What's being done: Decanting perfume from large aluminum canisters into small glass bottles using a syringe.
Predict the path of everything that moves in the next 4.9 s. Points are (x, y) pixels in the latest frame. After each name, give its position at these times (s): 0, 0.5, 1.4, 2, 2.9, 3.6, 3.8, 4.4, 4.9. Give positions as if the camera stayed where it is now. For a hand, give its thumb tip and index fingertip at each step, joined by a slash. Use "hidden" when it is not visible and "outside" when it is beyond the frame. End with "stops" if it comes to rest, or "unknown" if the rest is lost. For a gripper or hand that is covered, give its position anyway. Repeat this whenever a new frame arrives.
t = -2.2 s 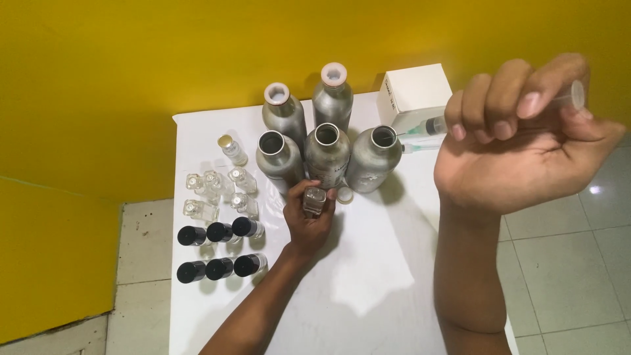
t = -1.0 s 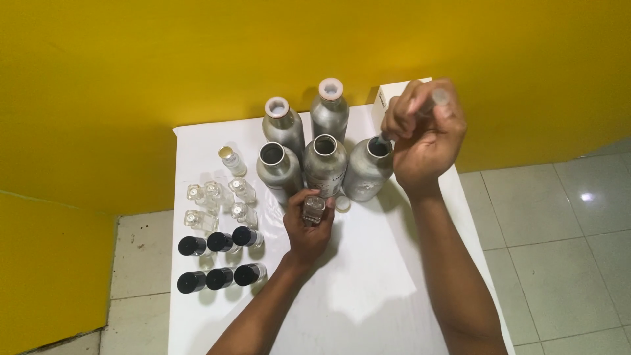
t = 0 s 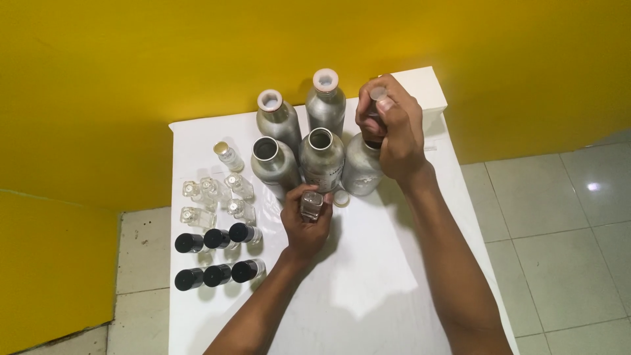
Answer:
clear plastic syringe: (376, 116) (377, 114) (383, 113) (384, 111) (386, 114) (389, 109) (384, 114) (384, 118) (391, 115)
right hand: (380, 98)/(360, 108) (382, 96)/(364, 106) (396, 95)/(376, 102) (398, 96)/(377, 93) (392, 93)/(389, 79) (403, 77)/(373, 65) (396, 85)/(369, 90) (397, 87)/(368, 91) (410, 88)/(384, 86)

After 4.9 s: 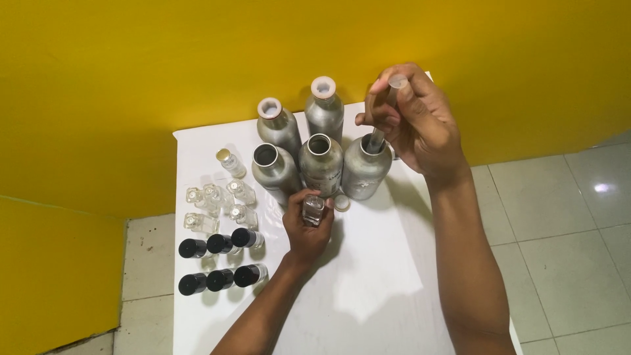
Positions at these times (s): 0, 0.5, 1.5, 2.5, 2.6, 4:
clear plastic syringe: (385, 116) (387, 115) (387, 114) (390, 109) (390, 110) (392, 93)
right hand: (403, 90)/(378, 88) (406, 87)/(378, 86) (411, 85)/(381, 84) (413, 81)/(383, 78) (412, 79)/(381, 77) (383, 102)/(392, 40)

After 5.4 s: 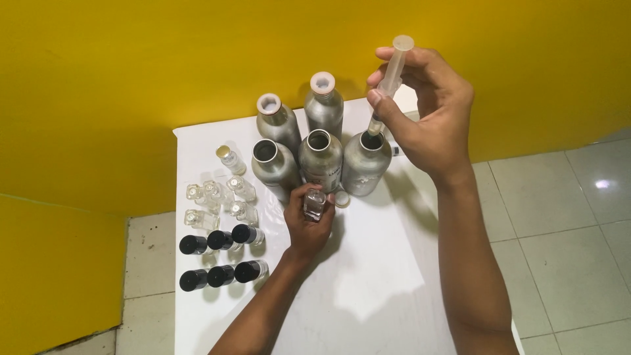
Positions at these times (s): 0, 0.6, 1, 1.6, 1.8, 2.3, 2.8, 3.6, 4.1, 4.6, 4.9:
clear plastic syringe: (385, 93) (393, 87) (426, 77) (461, 103) (404, 119) (369, 141) (367, 147) (362, 150) (363, 152) (361, 153) (357, 154)
left hand: (333, 198)/(319, 189) (334, 199)/(318, 189) (334, 199)/(318, 189) (331, 200)/(317, 190) (333, 199)/(317, 190) (334, 200)/(317, 193) (334, 199)/(318, 191) (332, 209)/(318, 193) (328, 202)/(307, 191) (325, 212)/(314, 191) (310, 218)/(319, 186)
right hand: (370, 99)/(382, 59) (380, 91)/(390, 52) (422, 77)/(439, 38) (509, 114)/(460, 90) (491, 96)/(420, 133) (424, 102)/(386, 152) (407, 109)/(379, 161) (406, 115)/(379, 163) (407, 118)/(377, 166) (407, 117)/(377, 167) (403, 122)/(376, 169)

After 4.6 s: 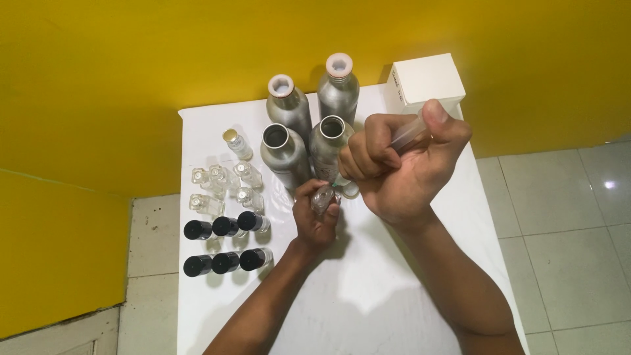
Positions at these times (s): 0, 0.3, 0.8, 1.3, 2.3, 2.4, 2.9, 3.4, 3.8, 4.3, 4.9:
clear plastic syringe: (385, 147) (382, 149) (390, 147) (386, 147) (374, 138) (376, 136) (376, 138) (389, 154) (393, 158) (392, 155) (386, 151)
left hand: (335, 206)/(323, 183) (319, 212)/(329, 179) (340, 202)/(315, 185) (342, 203)/(314, 186) (342, 202)/(323, 183) (343, 203)/(321, 182) (343, 203)/(320, 182) (342, 200)/(315, 186) (342, 200)/(316, 185) (345, 200)/(329, 184) (348, 202)/(325, 189)
right hand: (443, 111)/(401, 163) (438, 116)/(400, 166) (447, 108)/(409, 160) (434, 109)/(405, 161) (405, 114)/(369, 131) (412, 111)/(371, 118) (414, 114)/(367, 105) (439, 121)/(381, 170) (439, 125)/(390, 176) (432, 123)/(389, 172) (425, 120)/(385, 167)

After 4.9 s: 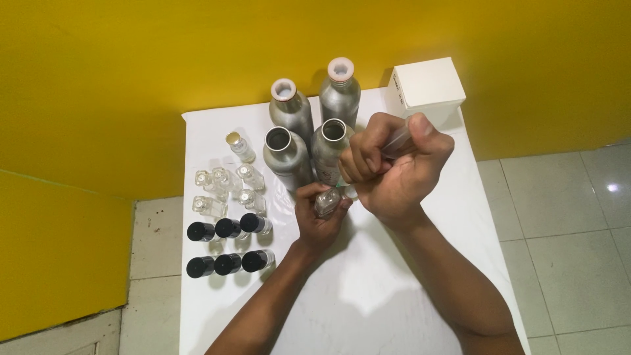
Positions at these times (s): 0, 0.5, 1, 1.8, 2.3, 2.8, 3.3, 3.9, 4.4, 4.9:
clear plastic syringe: (385, 151) (385, 149) (385, 153) (384, 158) (382, 160) (382, 160) (380, 160) (380, 161) (377, 162) (375, 164)
left hand: (348, 203)/(325, 189) (327, 205)/(335, 182) (330, 201)/(336, 180) stops
right hand: (423, 120)/(384, 166) (425, 117)/(386, 163) (427, 121)/(385, 167) (424, 131)/(383, 175) (418, 135)/(380, 179) (414, 134)/(382, 176) (405, 137)/(382, 176) (402, 139)/(382, 177) (398, 139)/(381, 175) (397, 141)/(382, 178)

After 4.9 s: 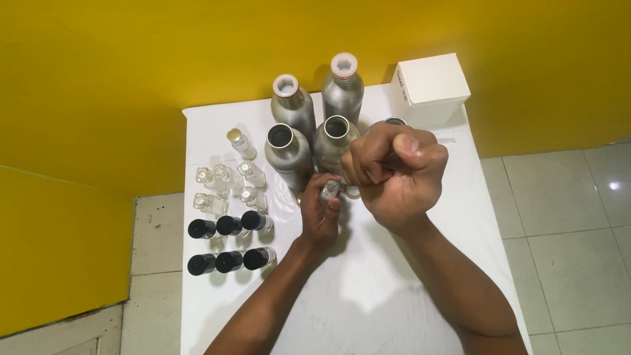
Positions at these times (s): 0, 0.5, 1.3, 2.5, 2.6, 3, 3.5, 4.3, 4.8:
clear plastic syringe: (380, 162) (378, 163) (377, 156) (377, 149) (381, 150) (415, 130) (412, 94) (367, 100) (358, 102)
right hand: (402, 139)/(386, 176) (396, 143)/(380, 184) (409, 137)/(374, 174) (401, 133)/(365, 120) (406, 134)/(371, 117) (452, 118)/(422, 100) (468, 68)/(428, 98) (402, 60)/(381, 95) (367, 86)/(348, 96)

